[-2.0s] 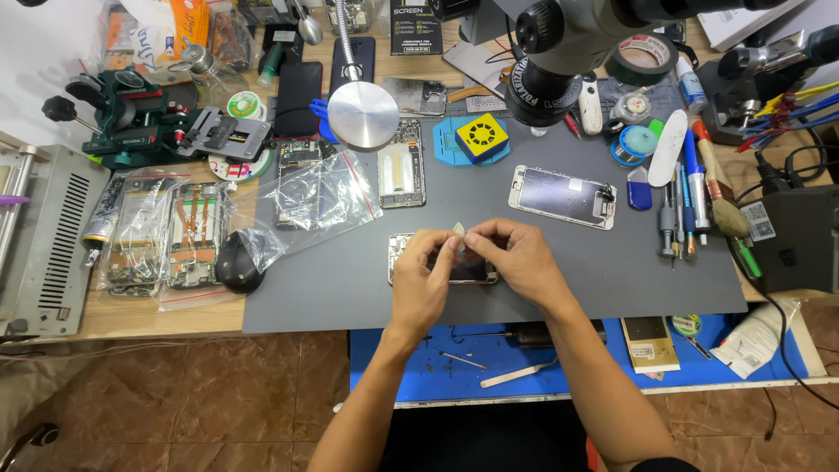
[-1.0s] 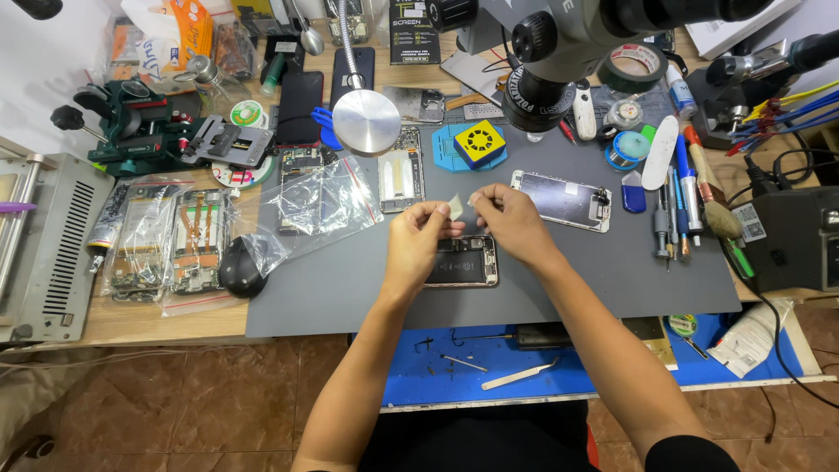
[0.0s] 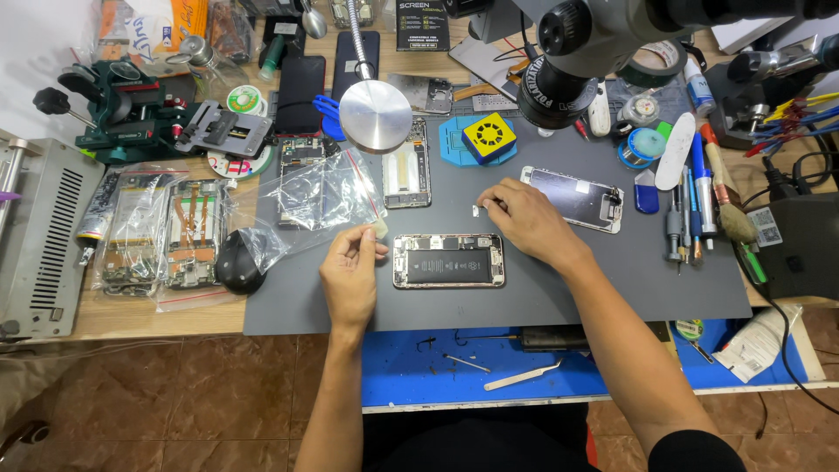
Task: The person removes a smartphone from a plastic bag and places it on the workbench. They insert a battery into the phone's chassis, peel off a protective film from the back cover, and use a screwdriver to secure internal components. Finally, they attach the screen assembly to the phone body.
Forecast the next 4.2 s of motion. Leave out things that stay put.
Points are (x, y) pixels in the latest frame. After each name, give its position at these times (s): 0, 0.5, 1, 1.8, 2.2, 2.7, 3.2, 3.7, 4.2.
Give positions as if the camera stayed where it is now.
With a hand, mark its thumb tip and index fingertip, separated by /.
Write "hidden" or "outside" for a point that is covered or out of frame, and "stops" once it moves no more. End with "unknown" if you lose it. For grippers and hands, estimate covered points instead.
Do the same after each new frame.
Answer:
small pale square pad: (380, 228) (379, 232) (384, 232) (384, 235) (372, 233) (369, 234) (364, 243) (371, 270) (368, 269)
tiny metal bracket: (476, 210) (476, 211) (477, 207) (484, 201) (487, 198) (490, 199) (483, 206) stops
left hand: (371, 231)/(374, 226) (372, 235)/(377, 227) (374, 234)/(379, 227) (375, 236)/(376, 227) (364, 230)/(366, 226) (363, 232)/(362, 230) (361, 251)/(361, 246) (363, 269)/(358, 268) (470, 265)/(460, 240)

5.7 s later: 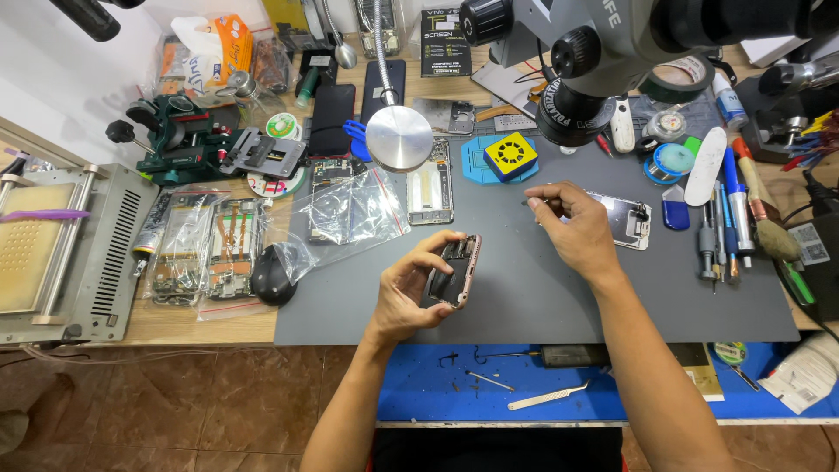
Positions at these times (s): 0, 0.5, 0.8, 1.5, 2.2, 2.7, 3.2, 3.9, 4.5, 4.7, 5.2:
open phone chassis with battery: (454, 271) (472, 278) stops
tiny metal bracket: (527, 201) (509, 236) (497, 253) (483, 258) (487, 260) (490, 262) (493, 259) (520, 238) (513, 248) (497, 260) (493, 265)
left hand: (460, 313)/(448, 273) (494, 302)/(485, 277) (499, 302)/(485, 278) (496, 303)/(474, 270) (481, 267)/(475, 262) (484, 266)/(479, 260) (489, 269)/(485, 256) (441, 263)/(452, 249) (451, 264)/(455, 253) (491, 272)/(490, 257) (483, 267)/(486, 257)
right hand: (535, 202)/(529, 195) (514, 235)/(511, 224) (502, 256)/(496, 249) (490, 253)/(481, 249) (503, 254)/(497, 237) (499, 264)/(496, 253) (501, 259)/(505, 255) (530, 241)/(530, 241) (521, 248)/(522, 248) (506, 260)/(504, 260) (496, 273)/(496, 258)

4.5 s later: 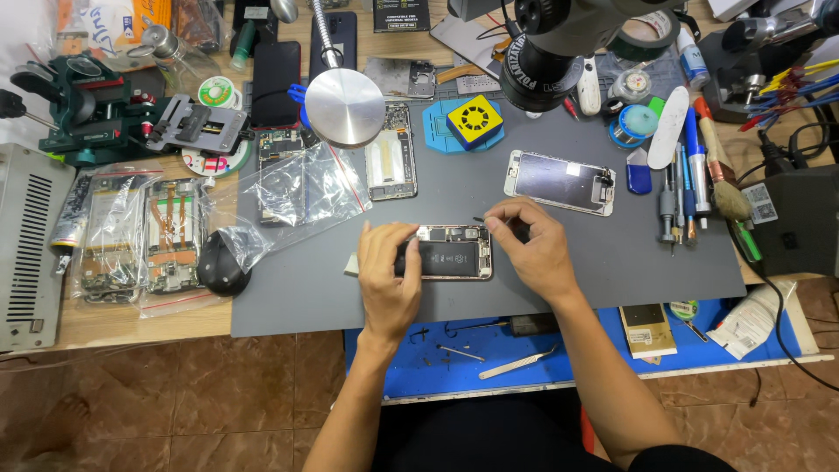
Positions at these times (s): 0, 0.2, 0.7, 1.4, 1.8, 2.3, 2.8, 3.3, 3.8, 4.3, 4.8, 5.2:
tiny metal bracket: (478, 219) (462, 234) (458, 239) (457, 234) (451, 233) (453, 233) (447, 233) (448, 233) (453, 234) (453, 234) hidden hidden
left hand: (414, 240)/(418, 228) (456, 248)/(454, 232) (448, 242)/(451, 231) (401, 234)/(411, 219) (416, 240)/(416, 222) (431, 248)/(428, 228) (428, 248)/(427, 232) (426, 246)/(426, 233) (423, 249)/(431, 232) (414, 245)/(418, 233) (443, 224)/(446, 212) (450, 207)/(454, 206)
right hand: (487, 219)/(488, 219) (471, 233)/(469, 233) (462, 248)/(460, 233) (473, 237)/(475, 226) (460, 237)/(458, 226) (461, 235)/(458, 224) (453, 239)/(451, 229) (455, 236)/(452, 230) (479, 225)/(462, 225) (486, 200)/(488, 196) (458, 204)/(457, 214) (465, 202)/(455, 206)

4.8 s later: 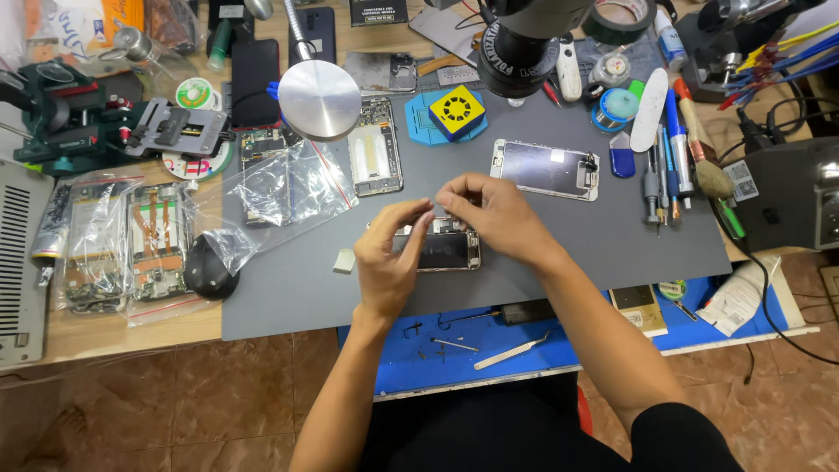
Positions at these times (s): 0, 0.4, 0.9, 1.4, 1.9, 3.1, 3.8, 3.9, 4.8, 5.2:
gray precision screwdriver: (650, 194) (650, 194) (658, 184) (661, 175) (519, 234) (486, 231) (482, 205) (481, 200) (479, 197) (462, 196)
left hand: (427, 215)/(430, 203) (435, 198)/(438, 197) (457, 217)/(463, 229) (447, 218)/(454, 220) (437, 221)/(447, 224) (425, 232)/(433, 231) (419, 226)/(423, 223) (425, 227)/(427, 222) (419, 240)/(427, 228) (432, 246)/(436, 229)
right hand: (443, 195)/(442, 205) (449, 193)/(440, 198) (659, 187)/(676, 187) (662, 192)/(675, 192) (511, 241)/(517, 222) (480, 238)/(482, 220) (471, 215)/(473, 198) (472, 209)/(473, 187) (474, 212)/(507, 170) (461, 212)/(483, 174)

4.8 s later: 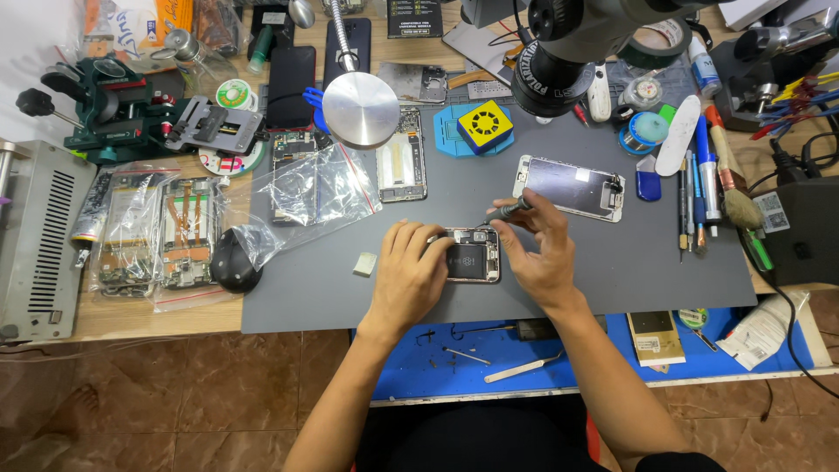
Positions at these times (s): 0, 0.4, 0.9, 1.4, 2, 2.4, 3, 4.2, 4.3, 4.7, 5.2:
gray precision screwdriver: (505, 211) (488, 210) (475, 216) (469, 218) (467, 220) (464, 222) (460, 225) (527, 198) (530, 195) (539, 214) (512, 217)
left hand: (441, 249)/(450, 238) (453, 256)/(459, 239) (445, 253)/(450, 239) (443, 256)/(451, 240) (443, 259)/(455, 243) (444, 260)/(455, 242) (445, 260)/(456, 243) (472, 188)/(467, 187) (482, 188)/(475, 185) (451, 220)/(446, 213) (448, 226)/(444, 222)
right hand: (498, 225)/(534, 187) (485, 225)/(511, 189) (472, 231)/(486, 197) (468, 233)/(476, 200) (468, 233)/(474, 201) (464, 230)/(462, 206) (465, 230)/(457, 210) (527, 212)/(544, 173) (531, 211)/(554, 173) (524, 231)/(601, 194) (496, 237)/(563, 196)

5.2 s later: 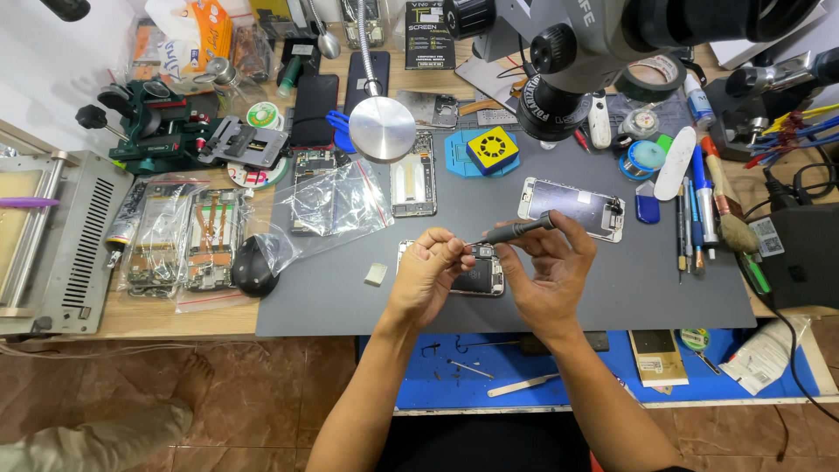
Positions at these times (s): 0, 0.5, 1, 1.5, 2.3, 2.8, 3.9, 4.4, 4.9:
gray precision screwdriver: (514, 231) (505, 229) (477, 221) (469, 225) (463, 228) (463, 232) (493, 231) (665, 224) (664, 225)
left hand: (455, 240)/(451, 237) (457, 241)/(446, 235) (398, 238)/(402, 226) (392, 240)/(397, 228) (395, 242)/(400, 229) (396, 241)/(401, 228) (400, 243)/(407, 233) (562, 228)/(574, 182) (580, 203)/(570, 193)
right hand: (499, 250)/(560, 212) (493, 248)/(548, 210) (479, 238)/(491, 201) (472, 241)/(477, 207) (467, 240)/(465, 208) (471, 240)/(465, 220) (488, 243)/(500, 214) (656, 241)/(674, 225) (663, 239)/(675, 223)

